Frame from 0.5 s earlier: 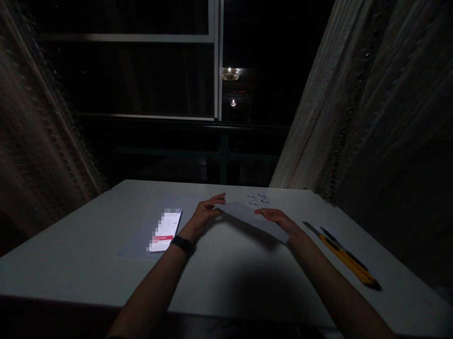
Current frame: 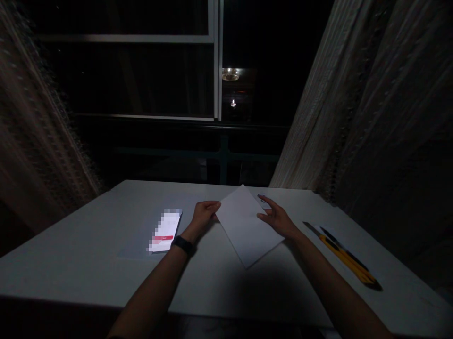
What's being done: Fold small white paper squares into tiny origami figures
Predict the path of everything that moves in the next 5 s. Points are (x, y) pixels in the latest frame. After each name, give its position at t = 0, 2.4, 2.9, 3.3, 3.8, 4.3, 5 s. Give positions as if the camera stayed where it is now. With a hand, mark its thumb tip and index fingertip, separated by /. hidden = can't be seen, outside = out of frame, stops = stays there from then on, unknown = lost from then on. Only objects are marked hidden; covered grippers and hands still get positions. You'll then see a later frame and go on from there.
white paper square: (246, 226) (254, 236) (252, 239) (258, 230) (260, 230) (258, 229) (244, 222)
right hand: (258, 216)/(258, 198) (264, 227)/(257, 221) (263, 228)/(256, 223) (268, 222)/(261, 216) (271, 219)/(264, 212) (267, 229)/(257, 217) (256, 217)/(250, 210)

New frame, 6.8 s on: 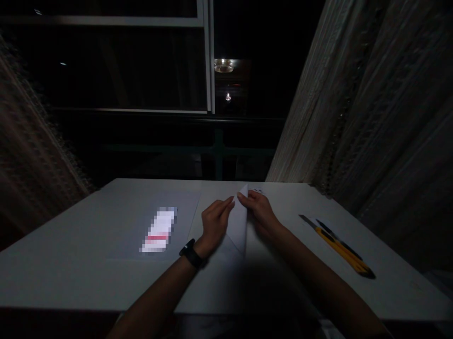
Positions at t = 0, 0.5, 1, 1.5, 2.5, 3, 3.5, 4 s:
white paper square: (236, 226) (230, 214) (235, 213) (239, 214) (239, 216) (240, 216) (242, 217) (243, 216)
left hand: (233, 207)/(236, 198) (221, 202)/(223, 190) (224, 206)/(227, 194) (230, 207)/(231, 193) (230, 207)/(231, 195) (231, 206)/(231, 196) (233, 207)/(234, 196) (234, 206)/(236, 196)
right hand: (240, 196)/(239, 197) (223, 182)/(224, 186) (230, 185)/(230, 188) (231, 184)/(233, 189) (232, 184)/(232, 189) (233, 183)/(234, 188) (240, 178)/(242, 183) (241, 177)/(244, 182)

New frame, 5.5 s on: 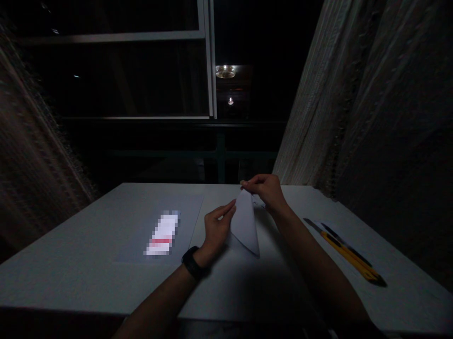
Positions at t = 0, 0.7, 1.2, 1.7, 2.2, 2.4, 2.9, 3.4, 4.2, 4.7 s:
white paper square: (244, 224) (244, 225) (243, 224) (243, 224) (240, 223) (240, 223) (240, 219) (243, 230) stops
right hand: (241, 182)/(245, 188) (243, 179)/(250, 186) (238, 184)/(243, 191) (240, 182)/(244, 189) (235, 188)/(240, 196) (235, 188)/(239, 196) (236, 188)/(239, 197) (237, 190)/(237, 190) (237, 188)/(239, 188) (237, 189)/(241, 196)

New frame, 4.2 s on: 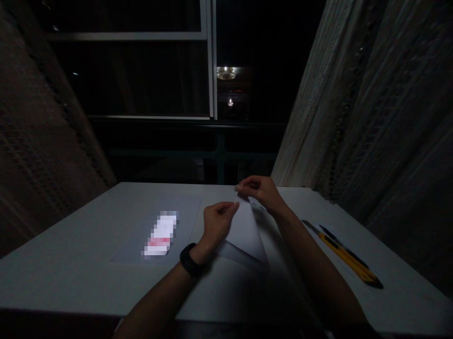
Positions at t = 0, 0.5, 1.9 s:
white paper square: (245, 233) (244, 230) (237, 217)
left hand: (239, 205)/(238, 206) (236, 202)/(235, 203) (230, 200)/(228, 190)

